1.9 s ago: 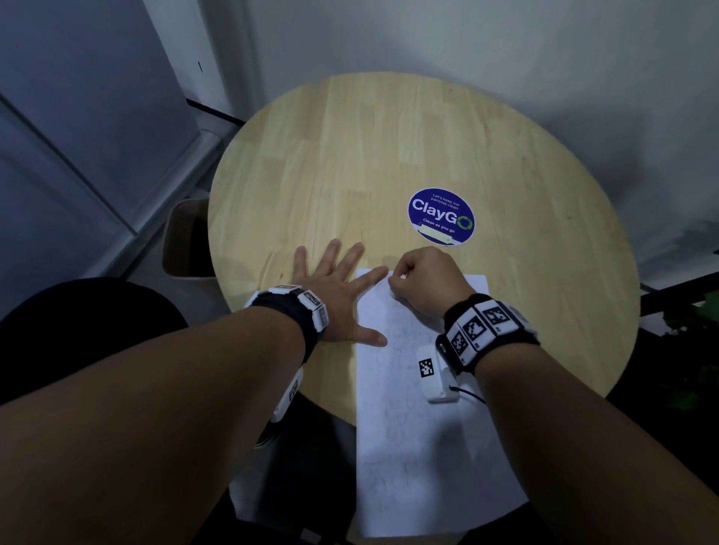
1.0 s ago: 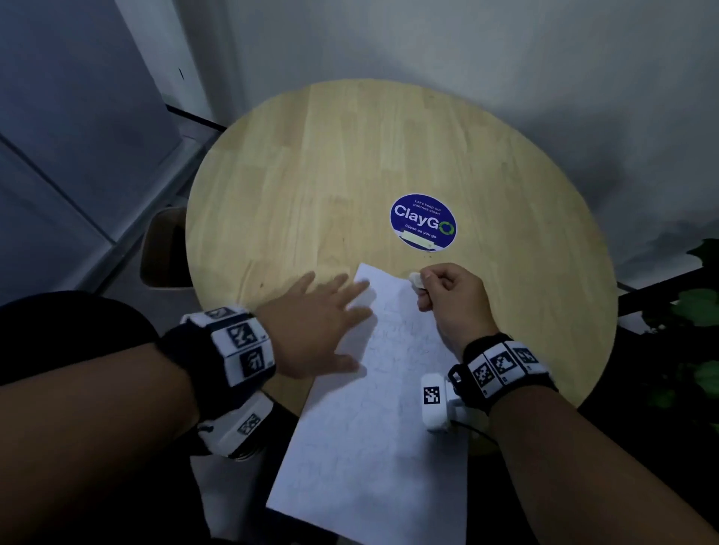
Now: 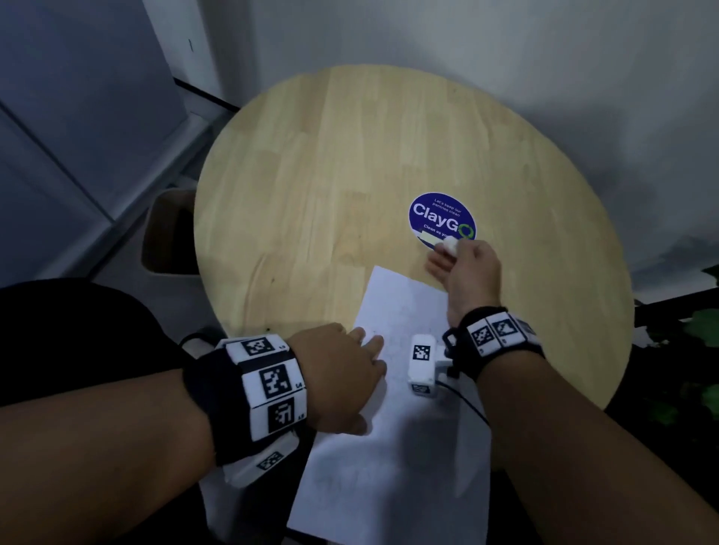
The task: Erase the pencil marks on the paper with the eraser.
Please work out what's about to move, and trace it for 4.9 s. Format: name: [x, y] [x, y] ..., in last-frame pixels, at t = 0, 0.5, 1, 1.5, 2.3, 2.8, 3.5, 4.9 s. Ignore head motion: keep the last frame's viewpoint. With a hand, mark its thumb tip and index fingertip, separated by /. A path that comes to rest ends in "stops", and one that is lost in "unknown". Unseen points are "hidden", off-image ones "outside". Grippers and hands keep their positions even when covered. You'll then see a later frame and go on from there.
white paper sheet with pencil marks: [402, 405] [406, 412] [413, 415] stops
small white eraser: [451, 244] [441, 278] [418, 297] [390, 302] [384, 316] [386, 323] [388, 319] [388, 329]
left hand: [368, 425]/[376, 361] [384, 364]/[400, 319] [372, 350]/[389, 287] [385, 348]/[389, 278] [381, 360]/[386, 278] stops
right hand: [455, 246]/[447, 243] [448, 272]/[444, 283] [424, 285]/[423, 295] [392, 291]/[396, 298] [387, 304]/[390, 310] [390, 311]/[391, 318] [389, 308]/[390, 314] [392, 319]/[394, 324]

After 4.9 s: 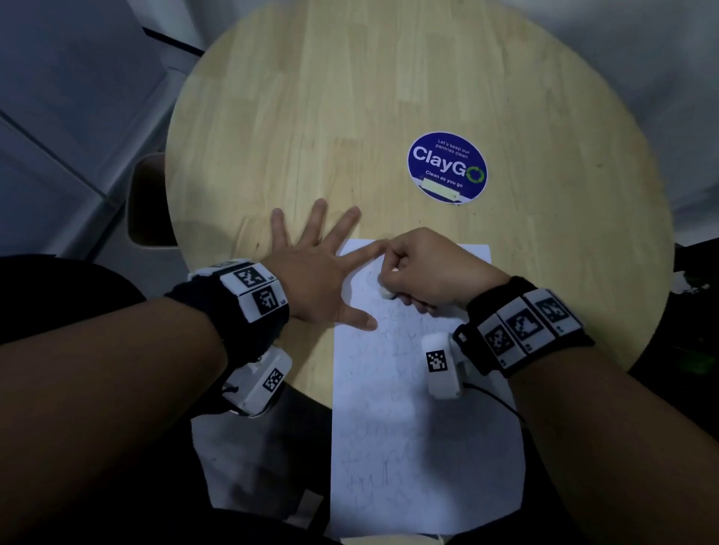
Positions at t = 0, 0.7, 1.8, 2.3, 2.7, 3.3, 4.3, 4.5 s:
white paper sheet with pencil marks: [421, 380] [421, 381] [406, 383] [386, 379] [384, 377] stops
small white eraser: [386, 291] [389, 275] [409, 262] [395, 267] [389, 282] [396, 278] [397, 264] [393, 266]
left hand: [379, 325]/[385, 235] [379, 325]/[385, 236] [384, 305]/[391, 235] [399, 312]/[393, 229] stops
right hand: [391, 280]/[392, 285] [391, 264]/[394, 272] [412, 251]/[417, 262] [396, 257]/[398, 265] [395, 271]/[393, 277] [400, 265]/[398, 273] [399, 250]/[399, 260] [397, 254]/[395, 263]

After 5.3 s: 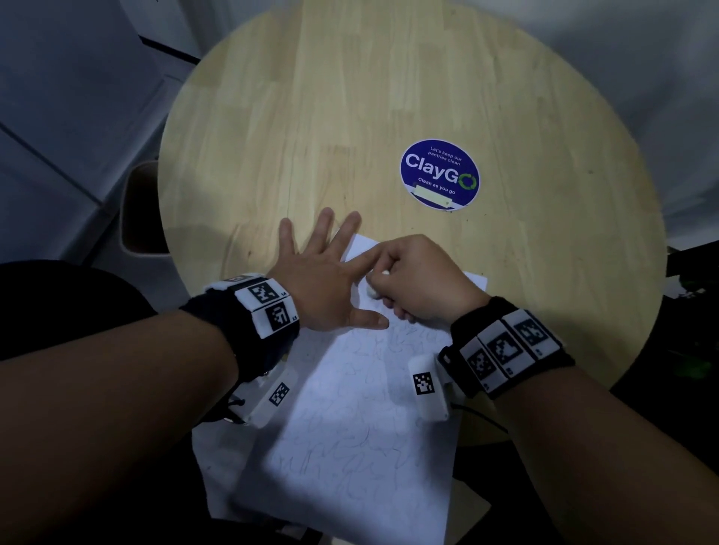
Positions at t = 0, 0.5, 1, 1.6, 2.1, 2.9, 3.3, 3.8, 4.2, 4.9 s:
small white eraser: [373, 290] [387, 269] [378, 295] [377, 290] [362, 276] [413, 228] [470, 216] [385, 288] [373, 299] [381, 283]
left hand: [391, 321]/[385, 239] [391, 319]/[384, 237] [391, 319]/[384, 236] [345, 329]/[358, 225] [344, 329]/[356, 224] [345, 327]/[355, 221] [343, 328]/[367, 231] [372, 338]/[379, 249] stops
right hand: [381, 277]/[379, 287] [388, 256]/[388, 266] [381, 285]/[385, 293] [375, 278]/[371, 287] [358, 265]/[356, 271] [408, 227]/[403, 225] [474, 217]/[471, 222] [391, 271]/[392, 278] [376, 282]/[375, 294] [384, 267]/[380, 280]

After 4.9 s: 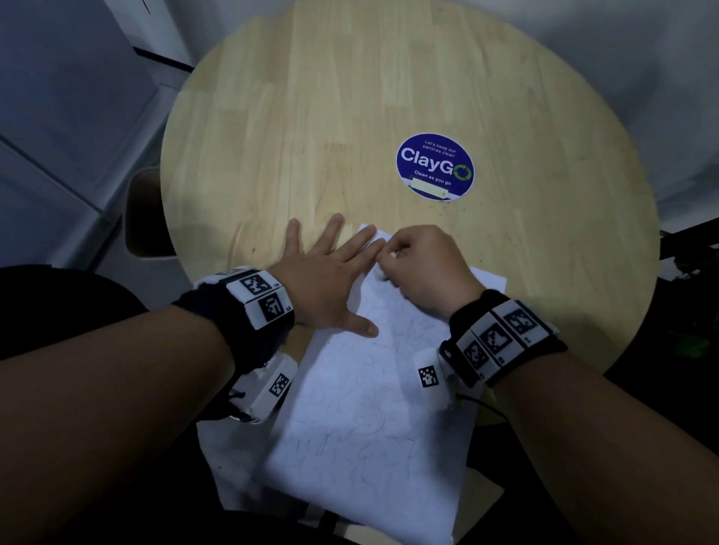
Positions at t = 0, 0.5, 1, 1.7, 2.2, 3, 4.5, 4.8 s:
small white eraser: [383, 273] [377, 298] [382, 293] [385, 292] [390, 293] [396, 275] [388, 303] [388, 305]
right hand: [385, 258]/[382, 270] [382, 285]/[380, 295] [386, 276]/[385, 287] [390, 275]/[388, 287] [393, 281]/[392, 288] [399, 264]/[396, 272] [391, 287]/[390, 297] [391, 291]/[388, 300]

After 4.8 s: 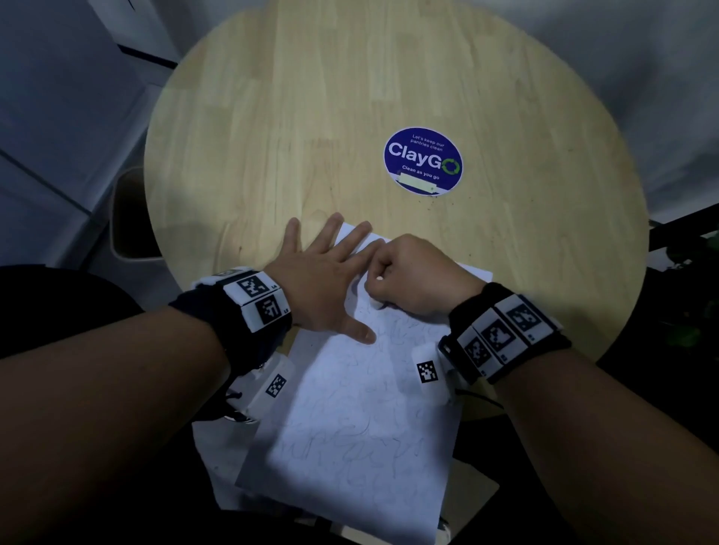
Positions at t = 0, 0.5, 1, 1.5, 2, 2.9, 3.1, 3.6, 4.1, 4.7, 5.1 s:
small white eraser: [376, 301] [379, 300] [380, 279] [378, 292] [383, 299] [388, 304] [393, 277] [386, 296] [390, 287] [394, 283] [390, 299]
right hand: [380, 287]/[377, 297] [382, 282]/[380, 292] [383, 264]/[382, 271] [383, 274]/[381, 285] [386, 282]/[386, 290] [391, 291]/[393, 295] [394, 264]/[396, 269] [392, 283]/[392, 288] [391, 273]/[394, 279] [394, 270]/[397, 277] [393, 286]/[393, 293]

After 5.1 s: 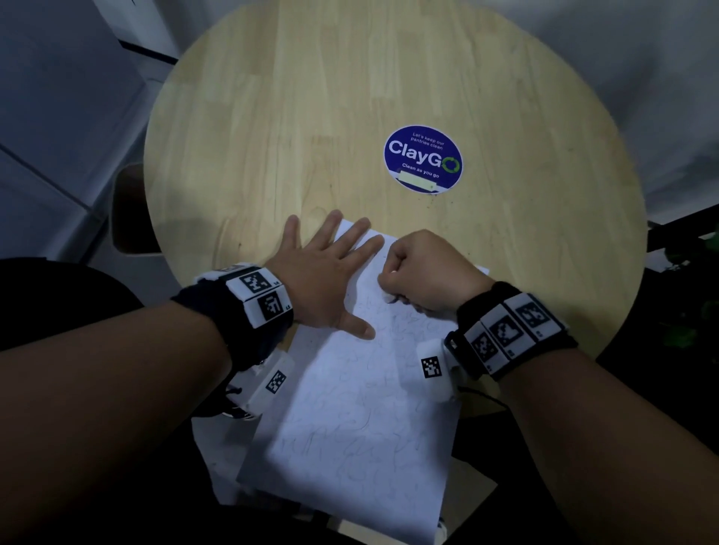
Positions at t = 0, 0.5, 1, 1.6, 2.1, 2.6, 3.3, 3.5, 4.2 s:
small white eraser: [389, 297] [407, 267] [387, 266] [380, 283] [377, 304] [382, 275] [376, 302] [380, 284] [381, 287]
right hand: [392, 284]/[392, 290] [408, 252]/[411, 263] [392, 252]/[392, 259] [385, 266]/[381, 276] [382, 289]/[380, 298] [381, 258]/[382, 267] [379, 287]/[376, 295] [380, 272]/[380, 278] [387, 275]/[385, 281]

